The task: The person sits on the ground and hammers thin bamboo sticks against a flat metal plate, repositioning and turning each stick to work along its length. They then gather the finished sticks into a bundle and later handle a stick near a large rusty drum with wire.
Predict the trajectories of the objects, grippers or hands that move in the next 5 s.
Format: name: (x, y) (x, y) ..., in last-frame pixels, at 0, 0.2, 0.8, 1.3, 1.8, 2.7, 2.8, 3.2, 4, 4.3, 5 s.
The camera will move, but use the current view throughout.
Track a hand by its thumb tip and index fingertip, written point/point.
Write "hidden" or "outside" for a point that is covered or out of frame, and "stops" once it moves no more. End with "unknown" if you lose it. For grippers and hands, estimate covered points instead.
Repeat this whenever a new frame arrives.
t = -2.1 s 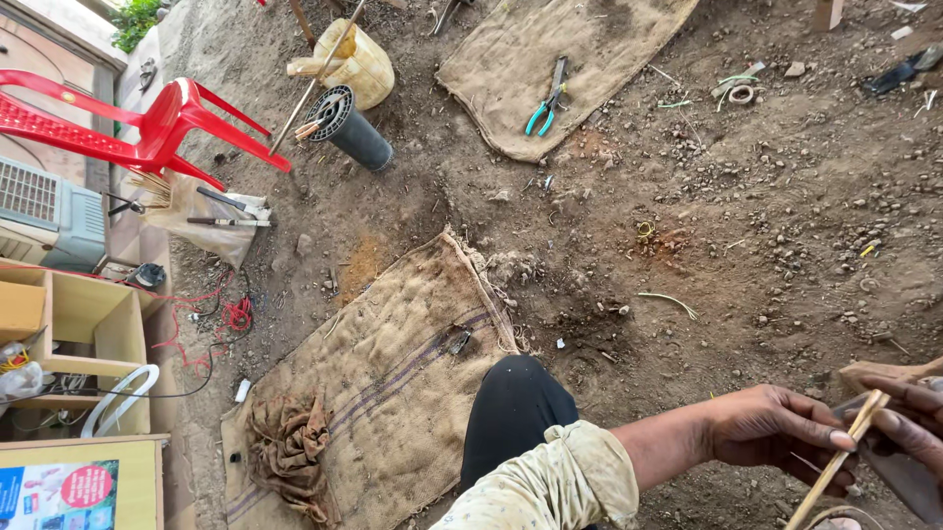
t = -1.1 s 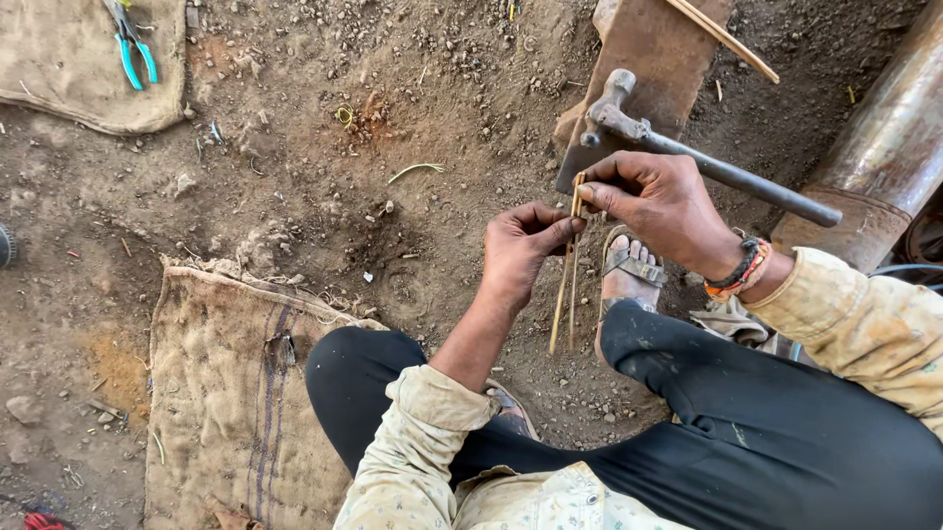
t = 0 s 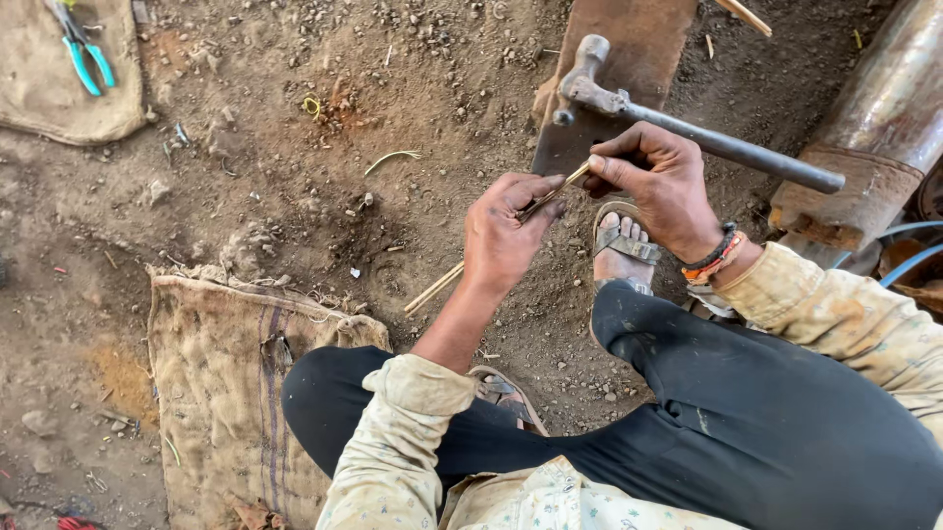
ball-peen hammer with metal handle: (681, 131) (681, 131) (676, 142) (693, 120) (680, 119) (678, 125) (651, 121) (664, 118) (649, 127) (653, 128) (645, 135)
pair of thin bamboo sticks: (498, 238) (505, 218) (477, 151) (494, 133) (495, 136) (489, 141) (489, 141) (494, 137) (491, 133) stops
left hand: (558, 206)/(557, 178) (531, 214)/(532, 199) (500, 144)/(500, 125) (520, 127)/(525, 119) (521, 128)/(532, 116) (522, 126)/(531, 114) (524, 126)/(540, 110) (530, 118)/(546, 108) (551, 110)/(549, 96) (550, 111)/(545, 103) (515, 123)/(515, 111)
right hand: (602, 162)/(599, 154) (615, 155)/(614, 146) (678, 165)/(697, 145) (699, 179)/(714, 129) (691, 172)/(701, 129) (685, 170)/(690, 120) (683, 182)/(676, 129) (686, 178)/(686, 136) (675, 184)/(676, 142) (682, 187)/(677, 145) (671, 185)/(663, 142)

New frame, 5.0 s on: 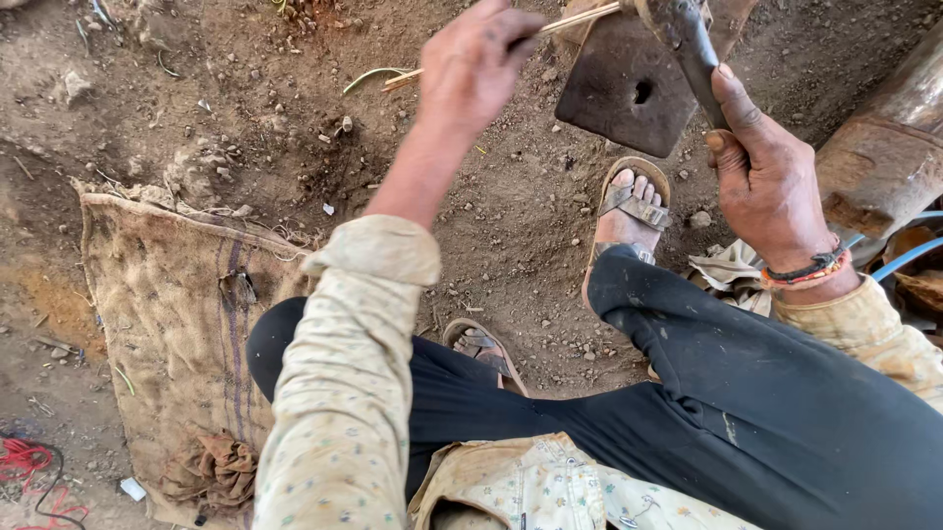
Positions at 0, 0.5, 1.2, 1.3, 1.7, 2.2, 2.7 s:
ball-peen hammer with metal handle: (701, 71) (709, 71) (707, 61) (729, 80) (724, 69) (752, 75) (731, 64)
pair of thin bamboo sticks: (501, 44) (509, 47) (515, 43) (516, 45) (538, 38) (543, 35) (566, 23)
left hand: (537, 37)/(540, 20) (485, 63)/(489, 50) (495, 60)/(498, 48) (501, 55)/(502, 43) (520, 49)/(520, 35) (527, 44)/(531, 34) (548, 38)/(550, 28)
right hand: (716, 138)/(724, 82) (722, 135)/(737, 79) (729, 149)/(735, 97) (729, 141)/(743, 88) (739, 142)/(745, 93) (745, 138)/(760, 83) (738, 139)/(755, 89)

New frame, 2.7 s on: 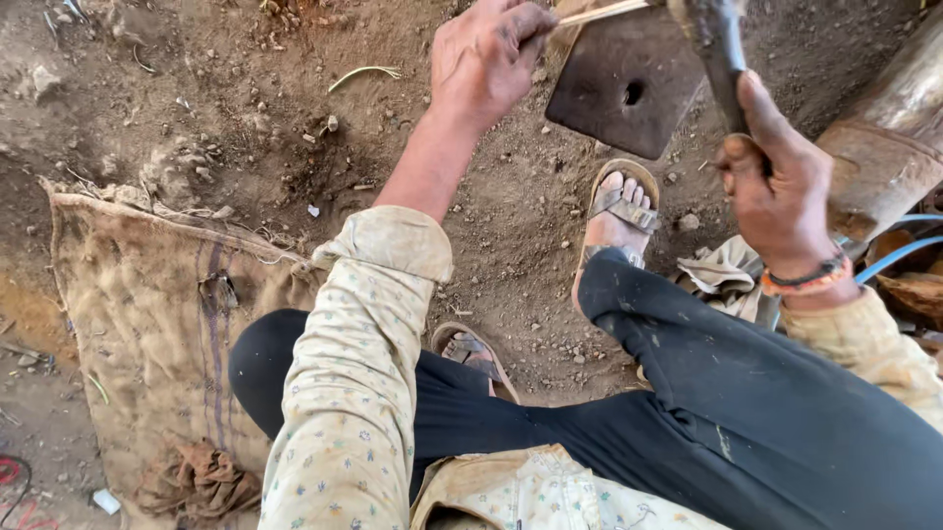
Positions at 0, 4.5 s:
ball-peen hammer with metal handle: (725, 66) (703, 106)
right hand: (731, 142)/(750, 93) (706, 161)/(740, 104)

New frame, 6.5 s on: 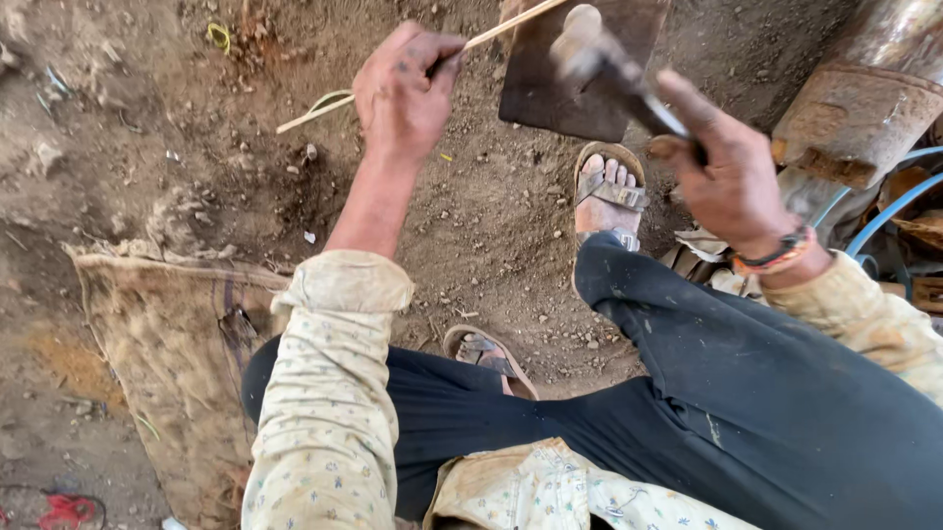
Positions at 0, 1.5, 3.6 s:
ball-peen hammer with metal handle: (651, 112) (673, 46) (612, 55)
pair of thin bamboo sticks: (427, 65) (412, 55) (372, 52)
left hand: (458, 53)/(456, 46) (490, 32)/(488, 23) (514, 18)/(514, 30)
right hand: (662, 139)/(670, 81) (695, 94)/(702, 32) (654, 88)/(645, 38)

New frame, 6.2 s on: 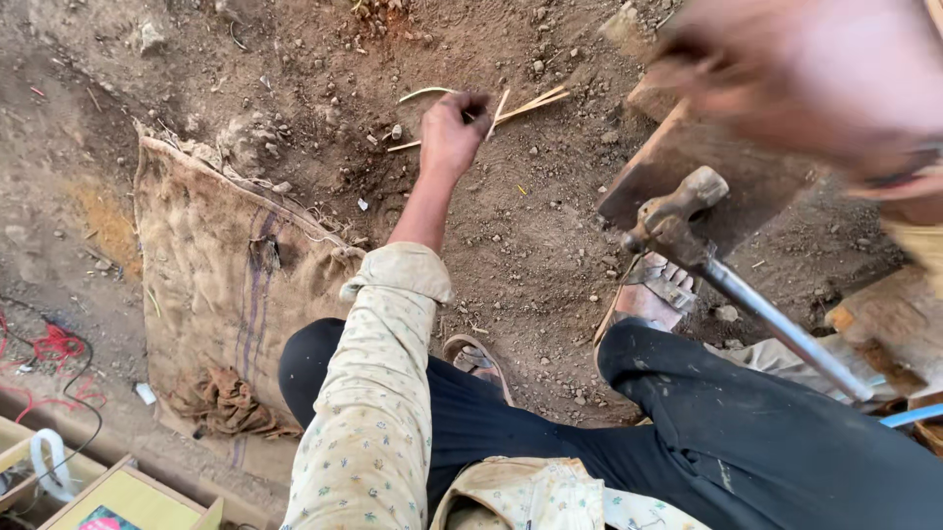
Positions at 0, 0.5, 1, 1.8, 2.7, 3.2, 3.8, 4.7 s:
pair of thin bamboo sticks: hidden hidden (711, 72) (684, 289) (668, 309) (680, 325) (681, 329) (672, 357)
left hand: (483, 123)/(485, 101) (450, 73)/(442, 50) (820, 121)/(890, 75) (672, 276)/(680, 269) (663, 298)/(663, 292) (674, 320)/(666, 310) (677, 329)/(661, 311) (669, 357)/(659, 342)

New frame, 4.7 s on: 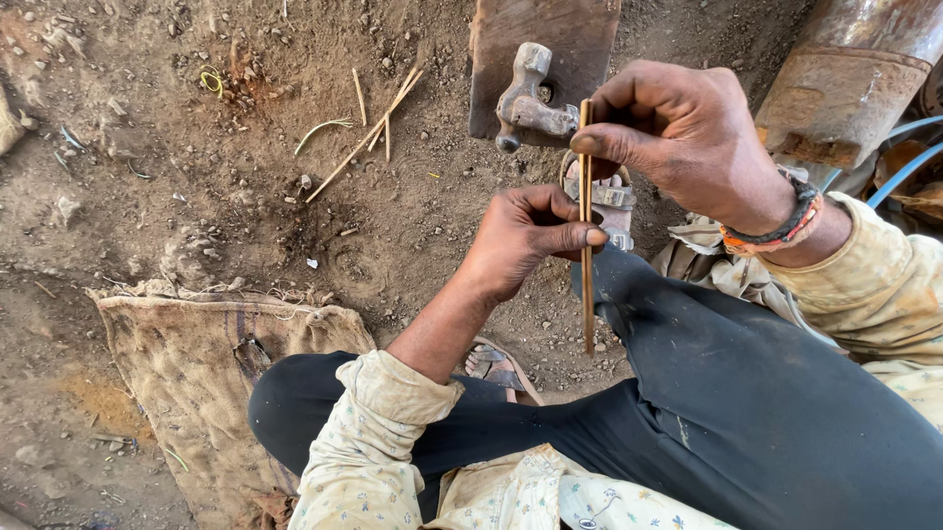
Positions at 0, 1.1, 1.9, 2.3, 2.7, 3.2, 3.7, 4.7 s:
ball-peen hammer with metal handle: (611, 135) (611, 135) (611, 135) (635, 110) (673, 119) (662, 104) (635, 55) (614, 66)
pair of thin bamboo sticks: (586, 225) (425, 134) (403, 92) (412, 103) (412, 102) (410, 101) (402, 108) (395, 120)
left hand: (593, 232)/(580, 226) (384, 119)/(389, 120) (412, 87)/(413, 71) (430, 101)/(430, 91) (429, 92)/(427, 86) (439, 91)/(440, 83) (439, 93)/(442, 81) (449, 84)/(456, 67)
right hand: (588, 140)/(591, 123) (601, 149)/(565, 126) (602, 125)/(628, 70) (632, 135)/(631, 68) (665, 65)/(651, 18) (653, 82)/(655, 17) (662, 97)/(658, 49) (646, 108)/(635, 60)

